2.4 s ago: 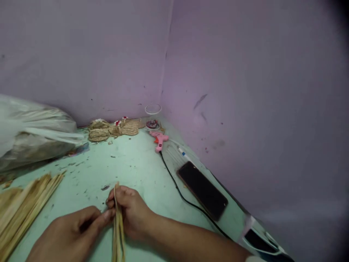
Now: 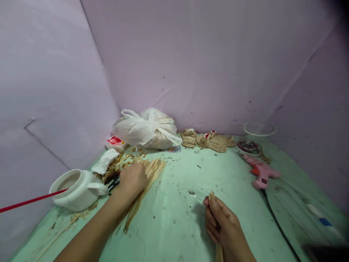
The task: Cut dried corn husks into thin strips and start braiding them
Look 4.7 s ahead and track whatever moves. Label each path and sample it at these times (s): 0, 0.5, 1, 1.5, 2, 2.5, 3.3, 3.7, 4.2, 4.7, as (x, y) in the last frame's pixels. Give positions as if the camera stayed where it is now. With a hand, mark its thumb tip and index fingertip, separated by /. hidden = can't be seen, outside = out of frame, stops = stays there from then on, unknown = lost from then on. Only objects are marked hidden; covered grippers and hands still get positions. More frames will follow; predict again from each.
bundle of corn husk strips: (218, 244) (217, 241) (214, 242) (218, 247) (218, 243) (215, 242) outside outside outside outside
single corn husk strip: hidden (173, 208) (205, 228) hidden hidden hidden hidden hidden hidden hidden
left hand: (142, 175)/(142, 178) (180, 189)/(175, 199) (208, 218)/(202, 232) (153, 175)/(153, 180) (153, 170)/(153, 175) (205, 215)/(196, 222) (206, 220)/(202, 202) (198, 230)/(201, 230) (187, 221)/(208, 207) (198, 202)/(202, 187)
right hand: (210, 196)/(204, 207) (213, 196)/(206, 204) (215, 195)/(204, 197) (214, 196)/(210, 203) (214, 195)/(208, 204) (211, 197)/(203, 204) (198, 210)/(202, 226) (201, 222)/(203, 240) (203, 210)/(205, 229) (199, 213)/(199, 228)

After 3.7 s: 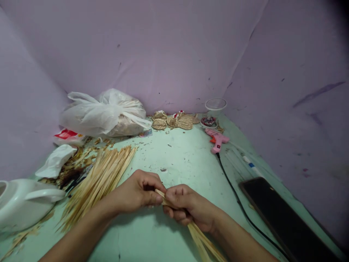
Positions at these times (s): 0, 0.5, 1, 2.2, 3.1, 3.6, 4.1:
bundle of corn husk strips: (193, 229) (194, 227) (188, 226) (180, 165) (180, 165) (181, 169) (181, 172)
left hand: (164, 201)/(167, 200) (156, 196)/(175, 179) (163, 177)/(169, 163) (175, 187)/(171, 203) (174, 189)/(171, 201) (170, 183)/(165, 202) (168, 183)/(164, 198)
right hand: (165, 194)/(169, 207) (167, 183)/(171, 198) (164, 187)/(166, 199) (171, 175)/(174, 183) (175, 172)/(175, 178) (177, 172)/(180, 179) (177, 172)/(180, 178)

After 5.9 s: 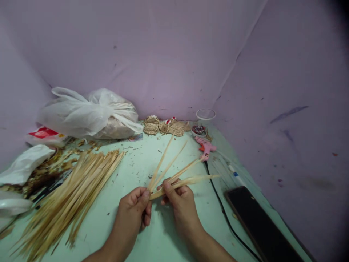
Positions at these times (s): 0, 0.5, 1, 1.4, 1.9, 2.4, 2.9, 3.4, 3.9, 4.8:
bundle of corn husk strips: (172, 182) (168, 181) (191, 197) (198, 208) (197, 255) outside outside (170, 245) (167, 222) hidden
left hand: (153, 188)/(149, 204) (149, 185)/(144, 201) (155, 194)/(149, 206) (156, 191)/(156, 198) (148, 208)/(150, 189) (145, 231)/(146, 245) (144, 237)/(146, 247) (148, 222)/(150, 231) (80, 164)/(90, 162) (207, 112)/(204, 114)
right hand: (163, 181)/(161, 188) (176, 173)/(177, 178) (159, 214)/(143, 195) (160, 203)/(148, 188) (157, 205)/(157, 213) (144, 253)/(147, 251) (143, 243)/(150, 252) unknown

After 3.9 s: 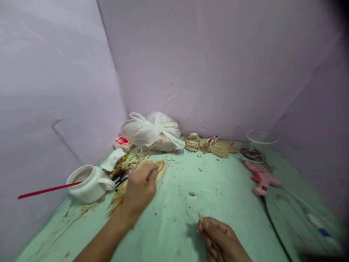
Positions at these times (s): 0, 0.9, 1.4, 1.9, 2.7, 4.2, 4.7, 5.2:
bundle of corn husk strips: (214, 245) hidden hidden (220, 210) (242, 241) (224, 220) (216, 218) (222, 215)
thin white tape roll: (262, 137) (262, 137) (258, 132) (243, 145) (202, 184) (199, 189) (206, 198) (208, 198)
left hand: (151, 166)/(155, 166) (267, 136)/(262, 138) (286, 131)/(276, 127) (250, 144)/(248, 152) (198, 181)/(196, 188) (210, 191)/(211, 200) (216, 202)/(218, 213) (216, 205)/(216, 217)

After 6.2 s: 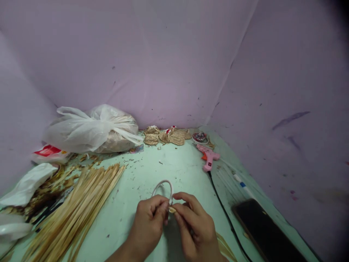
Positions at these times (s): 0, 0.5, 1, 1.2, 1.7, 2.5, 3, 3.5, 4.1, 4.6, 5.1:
bundle of corn husk strips: (172, 210) (179, 203) (178, 202) (174, 207) (172, 210) (197, 251) outside (232, 220) (226, 216) (223, 216) (202, 260)
thin white tape roll: (162, 196) (163, 192) (164, 199) (165, 203) (165, 204) (174, 203) (181, 203) (206, 243) (172, 226) (175, 227) (169, 233)
left hand: (171, 202)/(171, 217) (168, 204)/(174, 202) (167, 209)/(168, 221) (172, 210)/(171, 224) (173, 211)/(171, 227) (170, 213)/(175, 229) (169, 227)/(192, 214) (170, 230)/(179, 226) (176, 212)/(173, 190) (179, 207)/(173, 216) (182, 212)/(172, 220)
right hand: (180, 215)/(169, 209) (179, 205)/(171, 210) (176, 204)/(169, 205) (174, 210)/(165, 210) (173, 216)/(164, 219) (175, 212)/(177, 219) (165, 231)/(169, 233) (192, 215)/(185, 213) (185, 215)/(177, 213) (185, 211)/(180, 211) (182, 210)/(187, 216)

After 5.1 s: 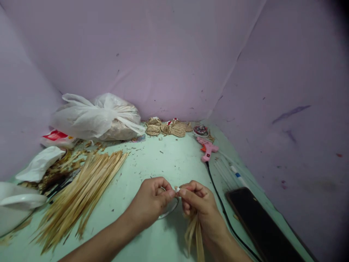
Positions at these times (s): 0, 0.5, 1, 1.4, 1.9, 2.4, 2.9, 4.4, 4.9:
bundle of corn husk strips: (195, 227) (206, 232) (199, 237) (206, 241) (181, 200) (191, 229) (196, 239) hidden (187, 217)
thin white tape roll: (168, 207) (168, 207) (172, 201) hidden hidden hidden hidden (212, 111) (207, 116)
left hand: (180, 191)/(170, 197) (175, 197)/(171, 203) (177, 189)/(176, 183) (176, 199)/(181, 205) (174, 193)/(178, 206) (173, 194)/(180, 202) (170, 198)/(174, 209) (211, 114)/(221, 113) (168, 169)/(168, 170)
right hand: (180, 189)/(184, 195) (174, 194)/(176, 198) (176, 188)/(177, 197) (180, 199)/(177, 208) (170, 201)/(177, 194) (175, 196)/(177, 201) (173, 195)/(174, 204) unknown

